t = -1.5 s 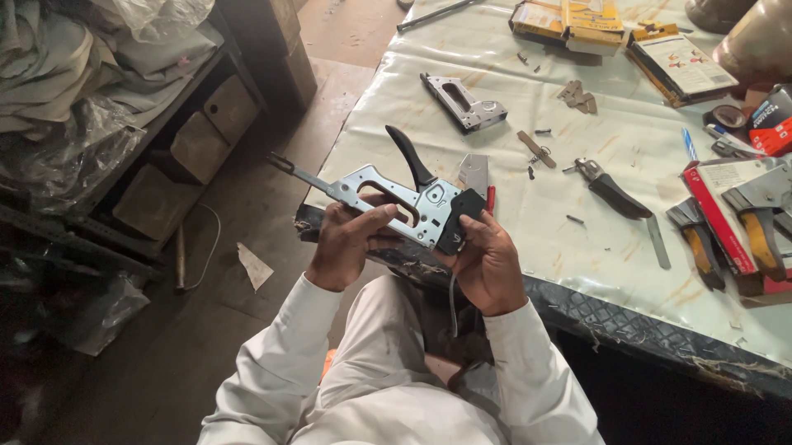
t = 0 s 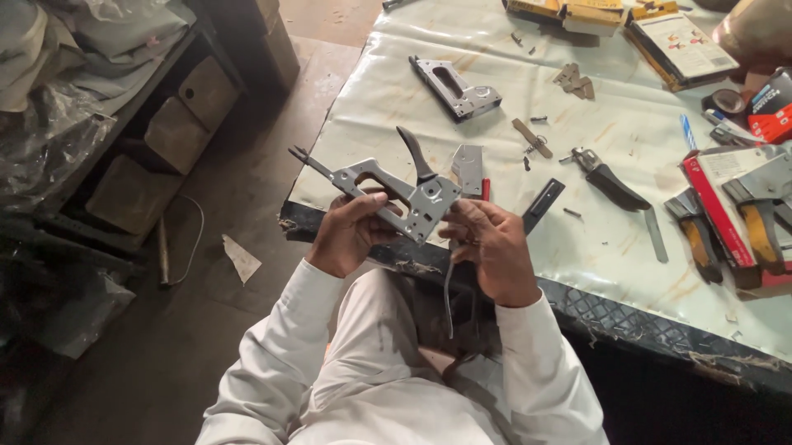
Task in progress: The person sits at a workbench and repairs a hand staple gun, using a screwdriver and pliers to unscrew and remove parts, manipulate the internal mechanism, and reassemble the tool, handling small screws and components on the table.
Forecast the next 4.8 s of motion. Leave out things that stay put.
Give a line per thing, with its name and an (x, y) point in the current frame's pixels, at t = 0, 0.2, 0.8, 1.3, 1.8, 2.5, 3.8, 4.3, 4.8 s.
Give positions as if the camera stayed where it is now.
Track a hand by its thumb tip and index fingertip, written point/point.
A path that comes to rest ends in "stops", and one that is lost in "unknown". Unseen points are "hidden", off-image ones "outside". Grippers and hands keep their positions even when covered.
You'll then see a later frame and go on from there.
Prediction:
silver staple gun with black lever: (398, 195) (398, 196) (398, 177) (391, 180) (390, 183) (393, 181) (393, 181) (384, 182) (382, 180)
red-handled screwdriver: (485, 192) (485, 192) (485, 192) (485, 192) (485, 176) (511, 203) (503, 214) (477, 165) (467, 162)
left hand: (377, 196)/(391, 195) (380, 200)/(397, 196) (372, 186)/(383, 182) (383, 192)/(379, 173) (412, 198)/(430, 175) (424, 210)/(432, 163) (422, 223)/(422, 194) (414, 201)/(425, 170) (416, 204)/(428, 168)
right hand: (465, 204)/(450, 206) (462, 203)/(448, 197) (438, 190)/(443, 169) (430, 201)/(428, 176) (487, 193)/(493, 195) (501, 207)/(502, 198) (467, 227)/(462, 227) (446, 174)/(445, 172) (438, 173)/(437, 174)

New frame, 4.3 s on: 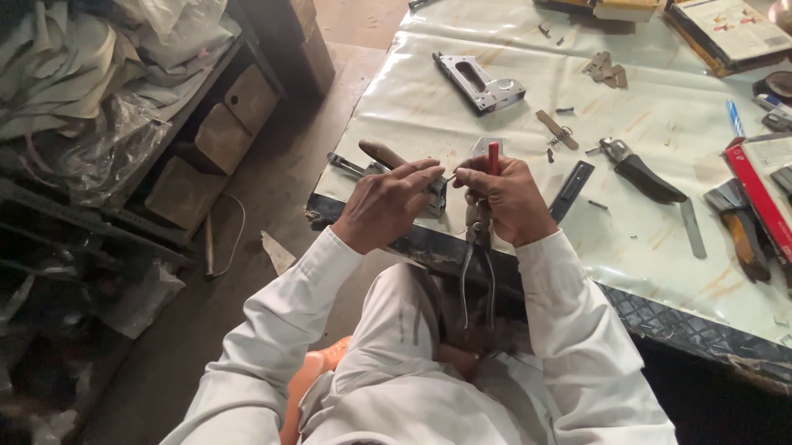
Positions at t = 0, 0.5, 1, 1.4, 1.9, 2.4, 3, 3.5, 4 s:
silver staple gun with black lever: (398, 180) (397, 178) (399, 179) (405, 182) (414, 182) (407, 183) (404, 183) (406, 182) (414, 162)
red-handled screwdriver: (494, 163) (483, 160) (485, 173) (511, 174) (513, 199) (504, 201) (501, 203) (499, 194) (510, 151)
left hand: (428, 199)/(439, 168) (429, 202)/(442, 166) (432, 201)/(444, 171) (433, 201)/(450, 174) (435, 196)/(451, 173) (434, 195)/(447, 172) (433, 196)/(446, 172) (436, 189)/(444, 166) (445, 158)/(443, 133)
right hand: (461, 172)/(461, 171) (453, 171)/(452, 173) (457, 181)/(451, 180) (486, 164)/(471, 174) (507, 179)/(487, 192) (503, 180)/(484, 191) (498, 182)/(481, 191) (501, 171)/(482, 182) (508, 132)/(489, 143)

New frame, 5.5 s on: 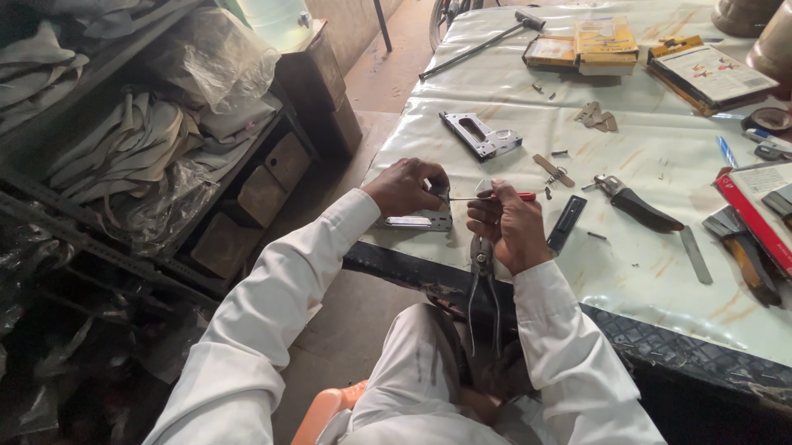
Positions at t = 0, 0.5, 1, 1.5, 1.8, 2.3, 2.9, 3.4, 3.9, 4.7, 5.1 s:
silver staple gun with black lever: (418, 213) (422, 215) (420, 220) (419, 220) (415, 220) (417, 223) (417, 227) (415, 228) (401, 218) stops
black staple gun front cover: (566, 224) (571, 222) (576, 220) (468, 204) (460, 210) (454, 214) (449, 216) (440, 216) (437, 213) (422, 223) (426, 222)
red-handled screwdriver: (495, 198) (509, 211) stops
left hand: (442, 210)/(441, 190) (444, 213)/(444, 192) (443, 219)/(444, 197) (435, 215)/(439, 195) (428, 214)/(436, 194) (433, 218)/(437, 197) (422, 226)/(419, 214) (425, 228)/(418, 215) (422, 247)/(404, 223) (438, 249)/(430, 219) (443, 245)/(432, 225)
right hand: (498, 181)/(486, 193) (534, 203)/(577, 204) (558, 213)/(574, 198) (469, 208)/(469, 188) (464, 215)/(463, 196) (460, 220)/(457, 200) (453, 221)/(451, 200) (447, 221)/(444, 201) (444, 221)/(442, 205) (427, 233)/(434, 210) (428, 232)/(434, 213)

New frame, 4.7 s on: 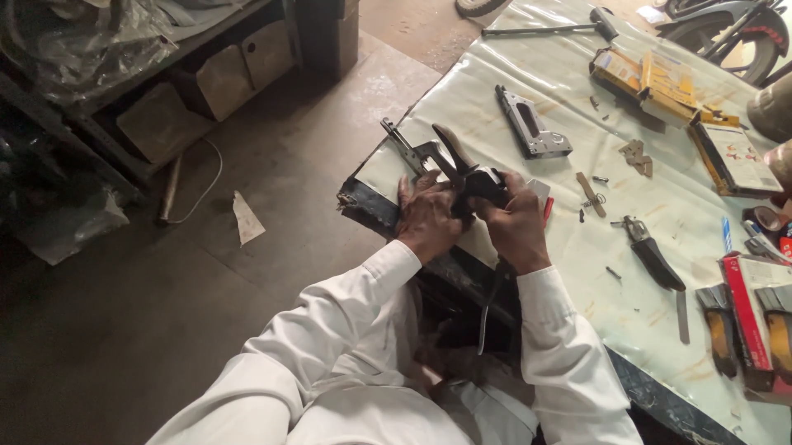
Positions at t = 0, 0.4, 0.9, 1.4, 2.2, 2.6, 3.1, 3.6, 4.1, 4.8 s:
silver staple gun with black lever: (443, 171) (445, 171) (448, 170) (449, 167) (452, 172) (466, 176) (458, 187) (457, 178) (452, 182) (432, 180)
black staple gun front cover: (478, 190) (478, 189) (482, 188) (471, 202) (474, 204) (491, 206) (488, 219) (498, 208) (487, 209) (462, 207)
dark-handled pliers: (500, 282) (500, 282) (500, 282) (500, 282) (500, 282) (500, 282) (500, 282) (500, 282) (500, 282) (538, 245)
left hand: (467, 219)/(467, 185) (474, 216)/(467, 192) (474, 221)/(468, 189) (470, 218)/(470, 193) (471, 222)/(473, 198) (486, 234)/(469, 195) (433, 155)/(459, 162) (429, 151)/(458, 151) (422, 155)/(448, 158) (395, 146)/(428, 150)
right hand: (472, 201)/(486, 179) (470, 200)/(479, 181) (508, 129)/(484, 155) (465, 152)/(457, 128) (471, 133)/(478, 176) (485, 164)/(491, 182) (485, 167)/(479, 169) (572, 162)/(525, 153) (533, 175)/(554, 168) (552, 259)/(539, 235)

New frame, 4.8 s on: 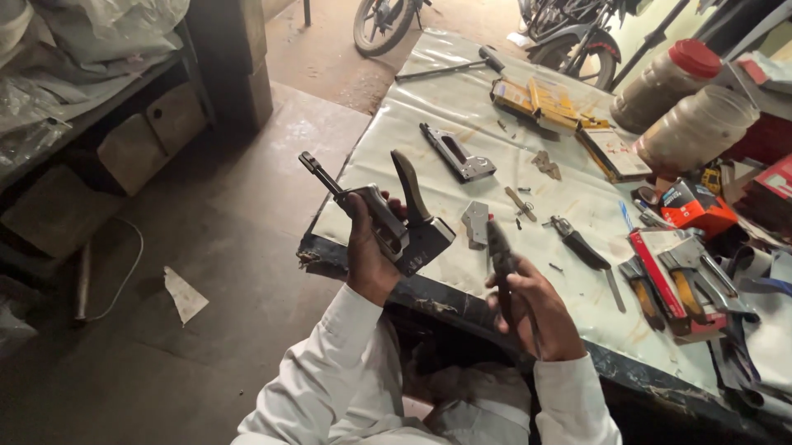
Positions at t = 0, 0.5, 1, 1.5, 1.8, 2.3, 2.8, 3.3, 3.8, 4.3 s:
black staple gun front cover: (424, 245) (426, 243) (425, 244) (423, 241) (429, 236) (433, 233) (436, 231) (441, 233) stops
red-handled screwdriver: (491, 220) (491, 220) (491, 220) (491, 220) (491, 220) (486, 238) (465, 276) (452, 291) (459, 290) (508, 267)
dark-handled pliers: (502, 267) (514, 253) (514, 251) (470, 269) (430, 295) (405, 301) stops
small metal pin: (556, 268) (556, 268) (556, 268) (556, 268) (556, 268) (556, 268) (556, 268) (556, 268) (556, 268) (523, 267)
left hand: (351, 200)/(381, 197) (354, 199)/(382, 200) (355, 203)/(381, 201) (354, 205)/(379, 203) (357, 204)/(378, 196) (362, 200)/(386, 194) (360, 200)/(385, 192) (368, 203)/(390, 193) (371, 206)/(392, 196) (369, 210)/(391, 201)
right hand: (513, 275)/(496, 255) (501, 282)/(511, 229) (496, 274)/(512, 222) (471, 288)/(475, 237) (453, 302)/(458, 267) (496, 253)/(503, 251) (471, 272)/(466, 261) (444, 282)/(449, 270) (443, 284)/(446, 269) (534, 263)/(544, 257)

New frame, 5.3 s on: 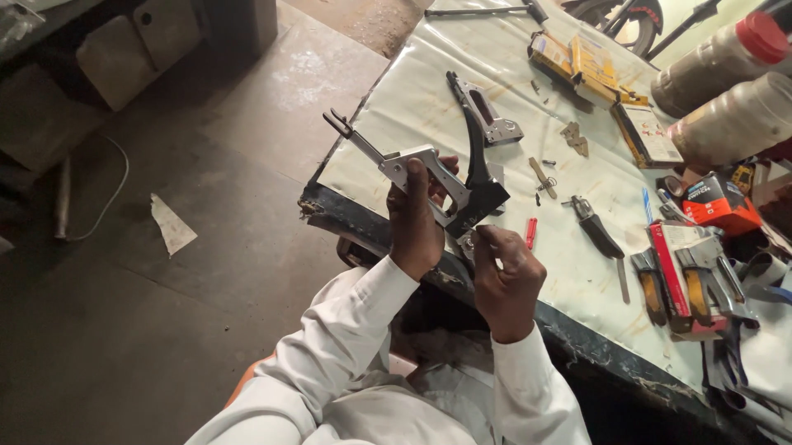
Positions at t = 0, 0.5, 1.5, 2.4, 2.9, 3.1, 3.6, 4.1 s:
silver staple gun with black lever: (439, 183) (443, 186) (432, 199) (438, 193) (434, 194) (439, 194) (441, 196) (445, 198)
red-handled screwdriver: (531, 236) (531, 236) (562, 238) (487, 237) (488, 221) (505, 231) (503, 249) (506, 255)
small metal pin: (474, 230) (469, 229) (515, 224) stops
left hand: (412, 165)/(433, 157) (418, 169)/(437, 161) (421, 180)/(420, 169) (432, 177)/(429, 159) (434, 179)/(430, 159) (436, 179)/(432, 158) (438, 180)/(433, 160) (441, 185)/(435, 166)
right hand: (479, 239)/(481, 228) (467, 239)/(471, 230) (561, 239)/(586, 206) (496, 245)/(505, 239) (480, 222)/(479, 208) (496, 236)/(500, 224) (500, 257)/(508, 253) (500, 251)/(506, 244)

